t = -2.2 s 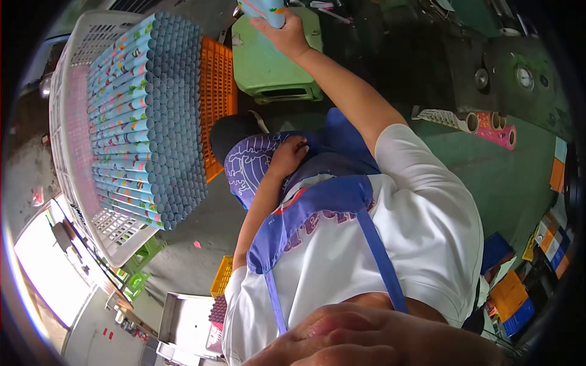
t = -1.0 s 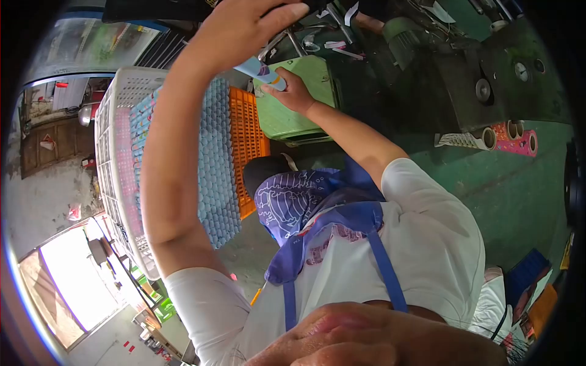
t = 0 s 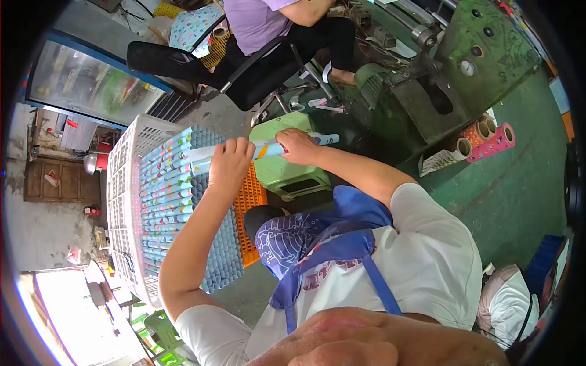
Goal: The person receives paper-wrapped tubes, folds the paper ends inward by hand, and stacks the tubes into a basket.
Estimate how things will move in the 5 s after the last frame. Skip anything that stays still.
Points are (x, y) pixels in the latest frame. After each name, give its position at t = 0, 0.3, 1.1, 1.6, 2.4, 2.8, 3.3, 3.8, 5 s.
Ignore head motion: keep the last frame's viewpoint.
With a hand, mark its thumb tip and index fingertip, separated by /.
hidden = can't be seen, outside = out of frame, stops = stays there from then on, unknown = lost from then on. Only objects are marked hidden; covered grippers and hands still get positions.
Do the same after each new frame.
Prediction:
light blue patterned paper-wrapped tube: (263, 149) (264, 170) (255, 192) (195, 206) (173, 230) (170, 230) (174, 227) hidden hidden
left hand: (243, 161)/(244, 149) (241, 192)/(237, 177) (245, 204)/(233, 195) (202, 227)/(188, 221) (201, 286)/(193, 288) (202, 286)/(194, 288) (202, 287)/(194, 289) (230, 267)/(222, 265) (191, 231)/(187, 225)
right hand: (279, 150)/(281, 142) (280, 166)/(279, 159) (270, 188)/(266, 180) (207, 216)/(203, 199) (168, 230)/(168, 226) (156, 231)/(158, 232) (165, 231)/(163, 231) (165, 194)/(169, 193) (293, 203)/(290, 201)

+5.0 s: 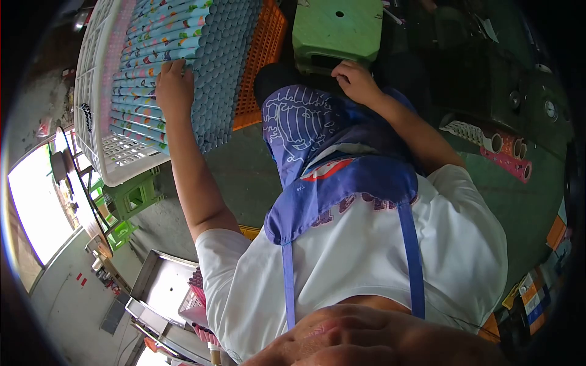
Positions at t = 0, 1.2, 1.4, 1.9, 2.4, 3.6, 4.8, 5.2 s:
left hand: (186, 71)/(183, 62) (184, 68)/(180, 63) (184, 68)/(181, 62) (184, 67)/(180, 63) (245, 105)/(241, 94) (164, 74)/(163, 68) (185, 70)/(165, 63) (193, 72)/(167, 61)
right hand: (338, 77)/(335, 74) (393, 78)/(390, 76) (391, 82)/(387, 80) (360, 108)/(357, 108) (311, 77)/(308, 73) (192, 62)/(201, 62) (224, 74)/(222, 71) (327, 90)/(324, 88)

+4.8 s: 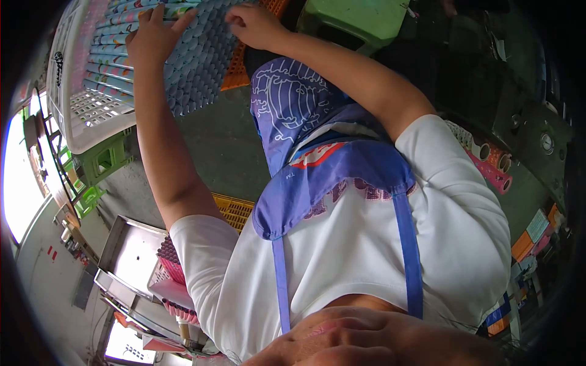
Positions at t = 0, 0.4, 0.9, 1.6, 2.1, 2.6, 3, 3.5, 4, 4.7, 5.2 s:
left hand: (184, 14)/(160, 4) (193, 17)/(163, 3) (264, 33)/(260, 3) (234, 18)/outside (193, 7)/outside (182, 15)/(185, 9) outside (359, 103)/(365, 98) (350, 95)/(352, 89) stops
right hand: (228, 25)/(227, 21) (336, 64)/(334, 61) (348, 77)/(345, 77) (348, 78)/(345, 78) (349, 84)/(346, 80) (367, 73)/(365, 68) (542, 202)/(546, 202) (375, 106)/(375, 101) (352, 96)/(349, 93) stops

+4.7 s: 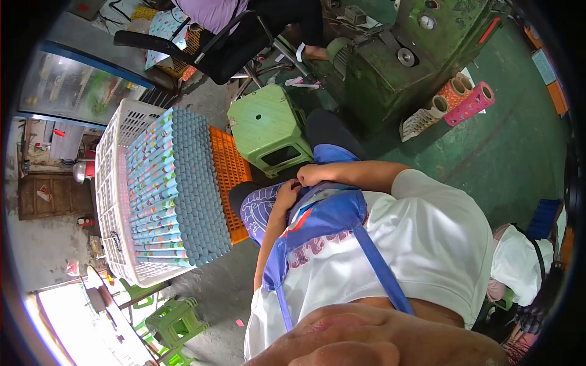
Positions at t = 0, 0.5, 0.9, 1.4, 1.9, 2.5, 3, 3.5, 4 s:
left hand: (300, 187)/(301, 181) (300, 186)/(301, 181) (302, 186)/(302, 180) (302, 185)/(302, 180) (302, 185)/(302, 180) (302, 185)/(303, 180) (301, 185)/(303, 180) (106, 274)/(66, 251) (107, 332)/(62, 312)
right hand: (304, 186)/(302, 186) (304, 186)/(303, 185) (304, 185)/(304, 184) (304, 186)/(304, 184) (305, 184)/(303, 184) (306, 184)/(304, 185) (307, 184)/(305, 185) (376, 35)/(388, 44) (434, 75)/(440, 84)

